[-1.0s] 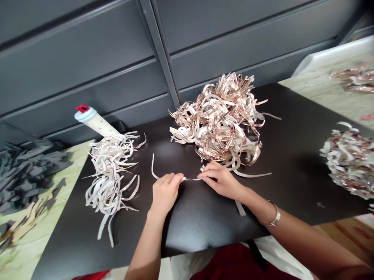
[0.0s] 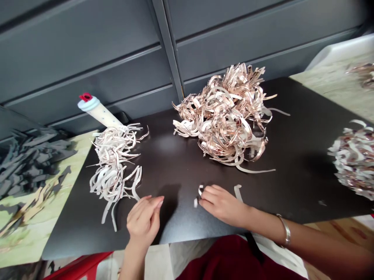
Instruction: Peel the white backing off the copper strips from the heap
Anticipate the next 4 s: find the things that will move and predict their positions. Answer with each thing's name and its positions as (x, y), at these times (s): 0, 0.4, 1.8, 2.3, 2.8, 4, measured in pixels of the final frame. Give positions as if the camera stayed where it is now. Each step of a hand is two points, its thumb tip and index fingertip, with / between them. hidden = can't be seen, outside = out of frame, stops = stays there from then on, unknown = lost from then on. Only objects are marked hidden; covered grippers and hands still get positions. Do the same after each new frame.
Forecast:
copper strip with white underside: (135, 191) (132, 177) hidden hidden hidden hidden
curly white and copper backing: (199, 195) (207, 208) stops
left hand: (157, 202)/(164, 202) (133, 189)/(137, 186) unknown
right hand: (204, 204)/(202, 205) (218, 225)/(206, 221) (216, 215)/(202, 208) (214, 210)/(203, 207) (224, 199)/(214, 195) (213, 156)/(217, 162)

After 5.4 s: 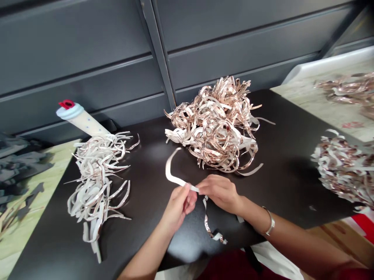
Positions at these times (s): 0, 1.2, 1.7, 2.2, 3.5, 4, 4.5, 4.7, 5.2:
copper strip with white underside: (171, 175) (191, 223) (187, 222) (193, 226) (198, 226) (205, 227) (169, 194) (180, 218) (171, 183)
left hand: (190, 183)/(194, 201) (198, 191)/(200, 199) (197, 189)/(199, 199) (200, 191)/(202, 202) (196, 190)/(200, 187) (198, 196)/(203, 184) (191, 186)/(196, 195) (194, 187)/(196, 199) (197, 189)/(196, 199)
right hand: (205, 192)/(198, 195) (199, 187)/(199, 194) (200, 185)/(198, 191) (204, 187)/(204, 196) (200, 187)/(199, 188) (204, 188)/(205, 193) (206, 185)/(209, 189) (196, 189)/(201, 190) (200, 193)/(202, 197)

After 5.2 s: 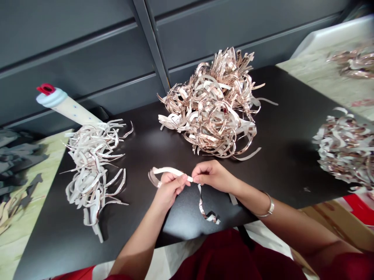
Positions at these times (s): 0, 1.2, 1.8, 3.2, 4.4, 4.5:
copper strip with white underside: (162, 170) (183, 160) (191, 161) (176, 165) (183, 163) (183, 164)
left hand: (189, 175)/(189, 185) (190, 181)/(193, 187) (188, 179)/(188, 192) (193, 187)/(187, 170) (185, 170)/(191, 172) (189, 175)/(193, 170)
right hand: (192, 180)/(194, 183) (192, 183)/(195, 184) (203, 179)/(201, 182) (193, 180)/(184, 179) (193, 178)/(185, 172) (194, 177)/(186, 171)

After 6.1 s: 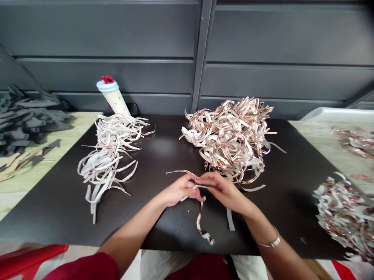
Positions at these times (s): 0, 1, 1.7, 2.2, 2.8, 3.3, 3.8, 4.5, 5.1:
curly white and copper backing: (200, 226) (200, 226) (200, 226) (200, 226) (200, 226) (200, 226) (200, 226) (200, 226) (201, 243)
copper strip with white underside: (190, 175) (196, 175) (195, 176) (197, 178) (198, 183) (194, 176) (192, 177) (152, 159) (108, 160)
thin white backing sliver: (203, 187) (208, 181) hidden hidden hidden (204, 180) (220, 203) (220, 203) hidden
left hand: (200, 191)/(197, 183) (199, 191)/(199, 186) (194, 187)/(200, 184) (201, 192)/(201, 184) (201, 197)/(199, 189) (198, 180)/(199, 179) (196, 178)/(198, 181) (172, 164)/(173, 164) (136, 158)/(133, 158)
right hand: (209, 189)/(202, 179) (227, 185)/(230, 183) (226, 176)/(222, 175) (199, 186)/(201, 188) (209, 183)/(207, 178) (204, 186)/(196, 175) (218, 186)/(208, 175) (220, 185)/(212, 181) (185, 245)/(174, 216)

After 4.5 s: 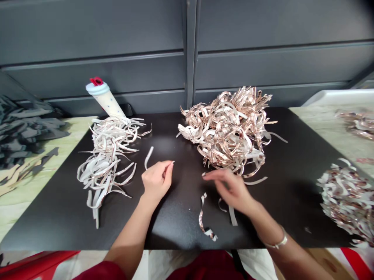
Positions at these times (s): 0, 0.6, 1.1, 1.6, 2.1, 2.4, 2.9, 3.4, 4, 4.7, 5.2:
curly white and copper backing: (202, 222) (204, 241) (202, 221) (204, 234) (203, 221) stops
copper strip with white underside: (148, 161) (105, 166) hidden hidden hidden hidden hidden hidden hidden hidden hidden
thin white backing sliver: (220, 205) hidden hidden hidden (212, 207) (217, 207) hidden hidden hidden hidden hidden
copper strip with white underside: hidden hidden hidden hidden hidden hidden hidden (239, 174) (192, 171) (170, 175) (174, 195)
left hand: (168, 165)/(170, 164) (133, 160)/(131, 160) (138, 156)/(136, 153) (146, 156)/(145, 153) (149, 157)/(149, 155) (152, 157)/(153, 155) (154, 157)/(154, 155) (175, 166)/(177, 165) (196, 183)/(195, 185) (186, 170)/(186, 172) (195, 178)/(195, 185)
right hand: (219, 182)/(210, 179) (188, 243)/(176, 216) (205, 220)/(195, 196) (181, 233)/(172, 209) (215, 211)/(203, 189) (220, 207)/(211, 190) (180, 249)/(171, 228) (231, 179)/(230, 183) (202, 169)/(197, 172) (195, 178)/(196, 183) (200, 178)/(195, 181)

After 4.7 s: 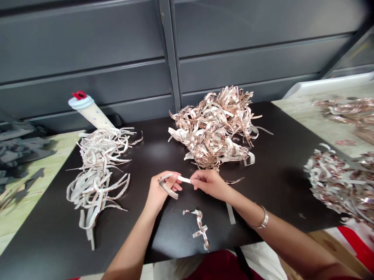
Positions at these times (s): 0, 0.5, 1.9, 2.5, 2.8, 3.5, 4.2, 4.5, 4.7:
copper strip with white underside: (165, 182) (171, 202) (184, 216) (185, 216) (183, 213) (184, 213) (187, 214) (177, 211) (177, 214)
left hand: (180, 175)/(181, 177) (190, 181)/(191, 188) (192, 186)/(195, 191) (194, 187)/(197, 192) (191, 184)/(194, 189) (192, 185)/(196, 190) (195, 186)/(199, 191) (189, 184)/(192, 190) (191, 186)/(192, 192)
right hand: (190, 181)/(192, 187) (195, 181)/(191, 184) (194, 183)/(190, 188) (197, 185)/(195, 193) (196, 182)/(192, 185) (198, 180)/(194, 184) (200, 183)/(199, 189) (195, 182)/(194, 183) (195, 182)/(196, 186)

